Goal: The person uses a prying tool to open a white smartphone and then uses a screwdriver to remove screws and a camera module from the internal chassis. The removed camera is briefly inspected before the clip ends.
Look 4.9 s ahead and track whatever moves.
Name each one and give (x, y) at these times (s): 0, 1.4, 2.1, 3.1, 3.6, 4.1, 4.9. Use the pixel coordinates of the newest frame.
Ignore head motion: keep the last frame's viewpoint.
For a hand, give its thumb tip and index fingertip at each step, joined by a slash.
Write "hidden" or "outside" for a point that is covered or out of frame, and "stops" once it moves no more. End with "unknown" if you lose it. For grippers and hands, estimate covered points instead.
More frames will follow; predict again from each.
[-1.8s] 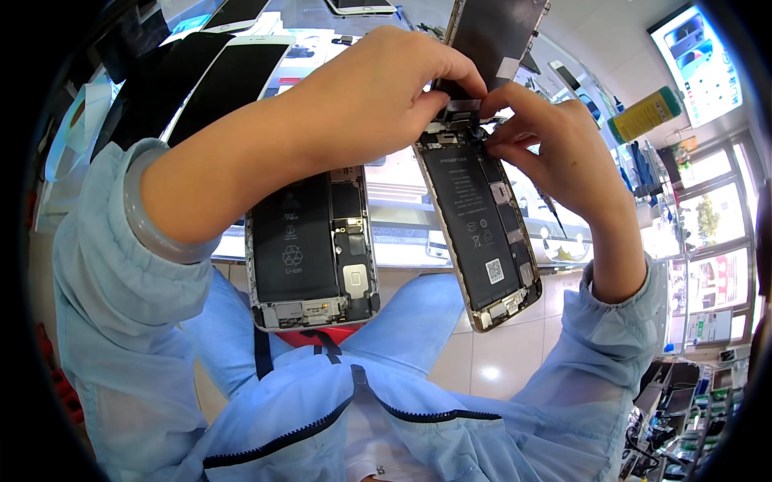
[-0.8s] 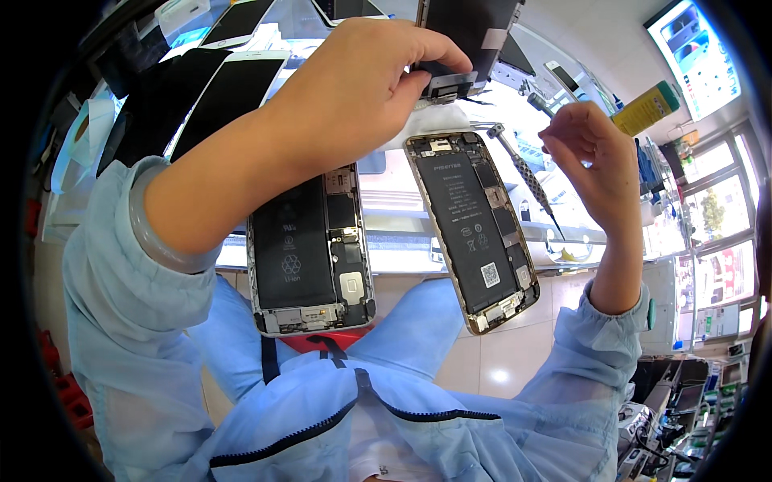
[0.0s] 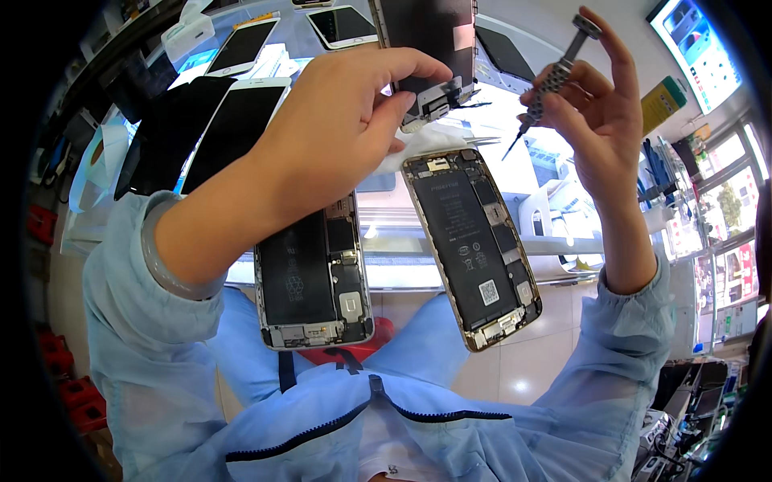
phone display assembly: (428, 42) (425, 63) (426, 65) (438, 59) (434, 60) (438, 60) (434, 65)
silver precision screwdriver: (552, 82) (518, 84) (521, 96) (524, 195) (543, 154) (535, 221) (558, 124)
left hand: (402, 100)/(438, 80) (390, 131)/(425, 115) (389, 141)/(421, 122) (401, 158)/(438, 124) stops
right hand: (548, 98)/(587, 25) (514, 118)/(574, 42) (509, 128)/(590, 59) (496, 193)/(522, 187) (507, 169)/(534, 150) (505, 214)/(514, 207) (534, 135)/(560, 103)

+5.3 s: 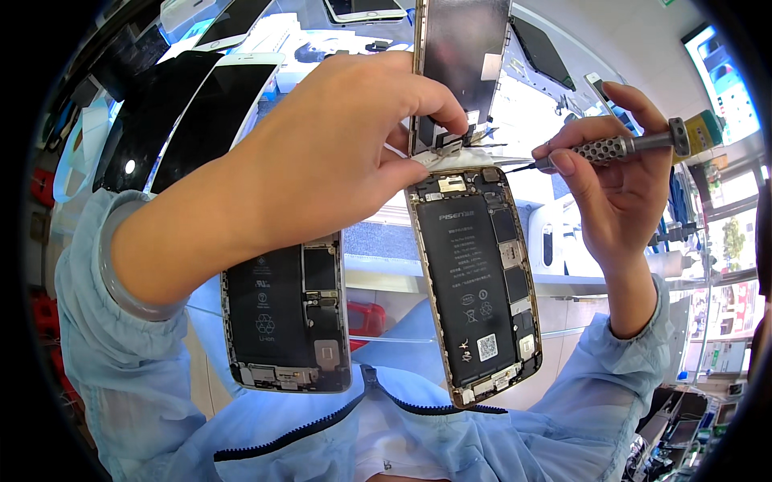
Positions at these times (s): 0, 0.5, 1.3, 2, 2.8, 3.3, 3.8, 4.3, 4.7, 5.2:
phone display assembly: (462, 58) (463, 46) (462, 6) (489, 40) (486, 50) (483, 50) stops
silver precision screwdriver: (603, 151) (584, 118) (576, 111) (581, 110) (574, 107) (572, 110) (602, 109) (582, 116) (582, 113) (577, 110)
left hand: (399, 162)/(452, 131) (425, 154)/(452, 127) (423, 107)/(460, 70) (420, 186)/(492, 122) (417, 184)/(482, 123) (413, 184)/(479, 124) (413, 186)/(480, 127) (414, 187)/(480, 125) (414, 187)/(480, 125) (408, 183)/(478, 124)
right hand: (561, 155)/(604, 79) (537, 134)/(592, 38) (539, 133)/(606, 34) (540, 137)/(620, 31) (545, 133)/(610, 29) (535, 147)/(613, 28) (567, 133)/(652, 38) (545, 142)/(634, 35) (540, 140)/(627, 35) (549, 148)/(624, 30)

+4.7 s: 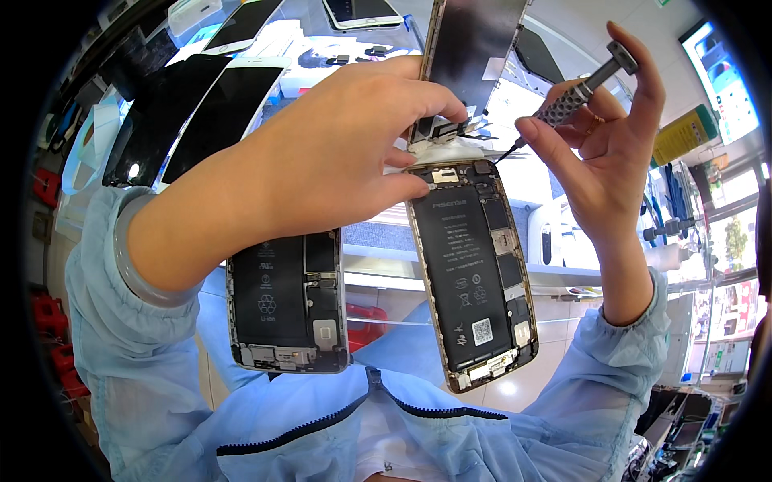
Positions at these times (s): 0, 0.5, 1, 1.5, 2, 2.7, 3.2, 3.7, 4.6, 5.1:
phone display assembly: (470, 54) (470, 55) (470, 56) (473, 57) (475, 57) (491, 47) (483, 50) (476, 44) (487, 33) (463, 32)
silver precision screwdriver: (567, 105) (562, 102) (561, 109) (576, 106) (555, 116) (562, 218) (617, 161) (517, 166) (614, 144) (600, 144)
metal tweezers: hidden hidden hidden hidden hidden (488, 151) (488, 151) (495, 150) (650, 204) (632, 193)
left hand: (410, 181)/(471, 120) (405, 177)/(469, 120) (406, 179)/(470, 121) (407, 177)/(469, 120) (408, 177)/(471, 121) (407, 176)/(466, 125) (406, 179)/(465, 124) (410, 176)/(473, 111) (422, 183)/(482, 104) (422, 185)/(474, 96)
right hand: (529, 133)/(607, 28) (538, 140)/(602, 24) (535, 143)/(606, 29) (544, 132)/(629, 29) (513, 144)/(621, 35) (560, 239)/(532, 173) (575, 143)/(612, 122) (515, 166)/(504, 140) (557, 167)/(580, 159) (540, 167)/(563, 161)

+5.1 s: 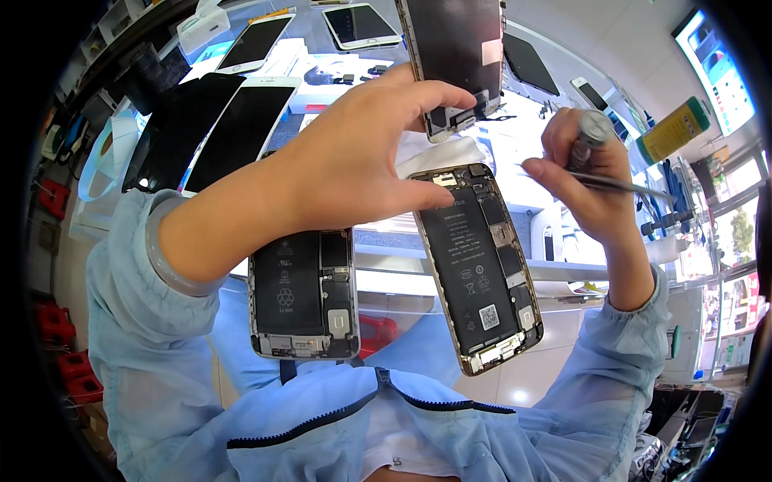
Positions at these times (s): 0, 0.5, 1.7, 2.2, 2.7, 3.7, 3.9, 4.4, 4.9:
phone display assembly: (456, 52) (464, 63) (454, 73) stops
silver precision screwdriver: (585, 145) (566, 165) (528, 248) (538, 253) (532, 289) (524, 233) (522, 234) (607, 161) (567, 102)
metal tweezers: (609, 183) (557, 188) (541, 232) (540, 231) (528, 250) (543, 225) (542, 229) (593, 169) (597, 141)
left hand: (426, 192)/(468, 109) (426, 209)/(482, 125) (421, 213)/(472, 136) (417, 214)/(464, 135) (421, 216)/(470, 138) (418, 216)/(470, 139) (417, 214)/(471, 138) (421, 215)/(471, 138) (423, 216)/(472, 137)
right hand: (531, 170)/(552, 163) (535, 188)/(535, 171) (513, 230)/(525, 215) (519, 230)/(520, 217) (513, 253)/(517, 236) (520, 223)/(516, 206) (511, 227)/(514, 213) (559, 138)/(563, 138) (549, 123)/(558, 130)

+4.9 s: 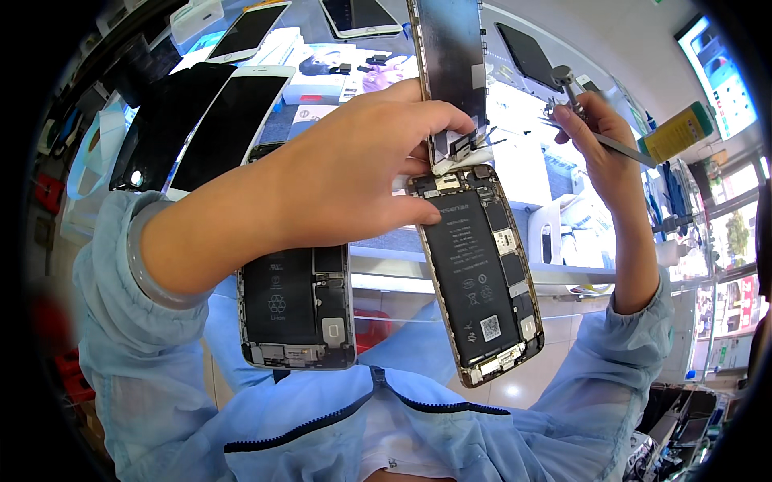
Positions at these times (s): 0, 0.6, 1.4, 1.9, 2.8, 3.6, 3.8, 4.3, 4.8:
phone display assembly: (452, 66) (454, 63) (458, 65) (459, 66) (462, 66) stops
silver precision screwdriver: (572, 99) (574, 113) (551, 117) (552, 119) (536, 107) (541, 105) (538, 104) (544, 103) (543, 113)
metal tweezers: (603, 141) (559, 177) hidden hidden hidden hidden hidden hidden hidden
right hand: (552, 119)/(561, 127) (573, 129)/(563, 115) (515, 142)/(603, 49) (512, 140)/(600, 48) (528, 131)/(575, 29) (523, 130)/(582, 32) (525, 129)/(584, 33) (515, 143)/(580, 22) (511, 140)/(593, 37)

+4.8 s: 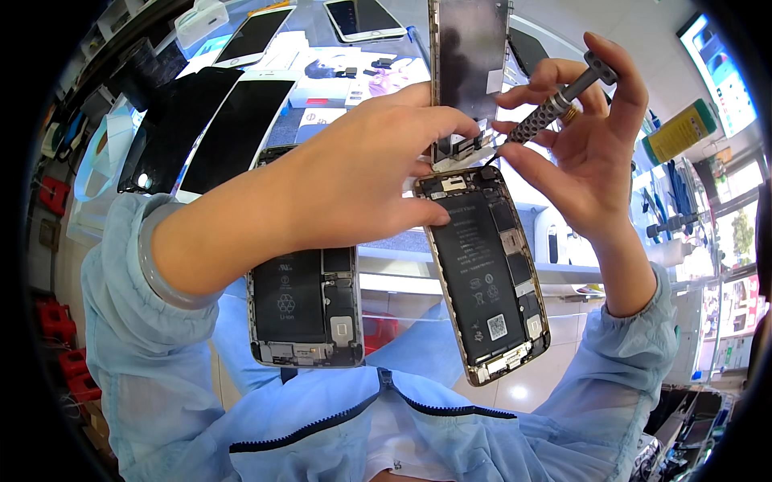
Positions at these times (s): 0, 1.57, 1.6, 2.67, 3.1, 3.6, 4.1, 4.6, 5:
silver precision screwdriver: (546, 113) (519, 166) (520, 165) (512, 166) (507, 165) (516, 159) (524, 178) (619, 133) (535, 182)
right hand: (516, 141)/(594, 37) (501, 182)/(502, 158) (501, 181)/(502, 158) (504, 181)/(507, 160) (500, 180)/(503, 158) (506, 178)/(509, 159) (507, 184)/(502, 165) (550, 135)/(546, 127) (517, 184)/(505, 168)

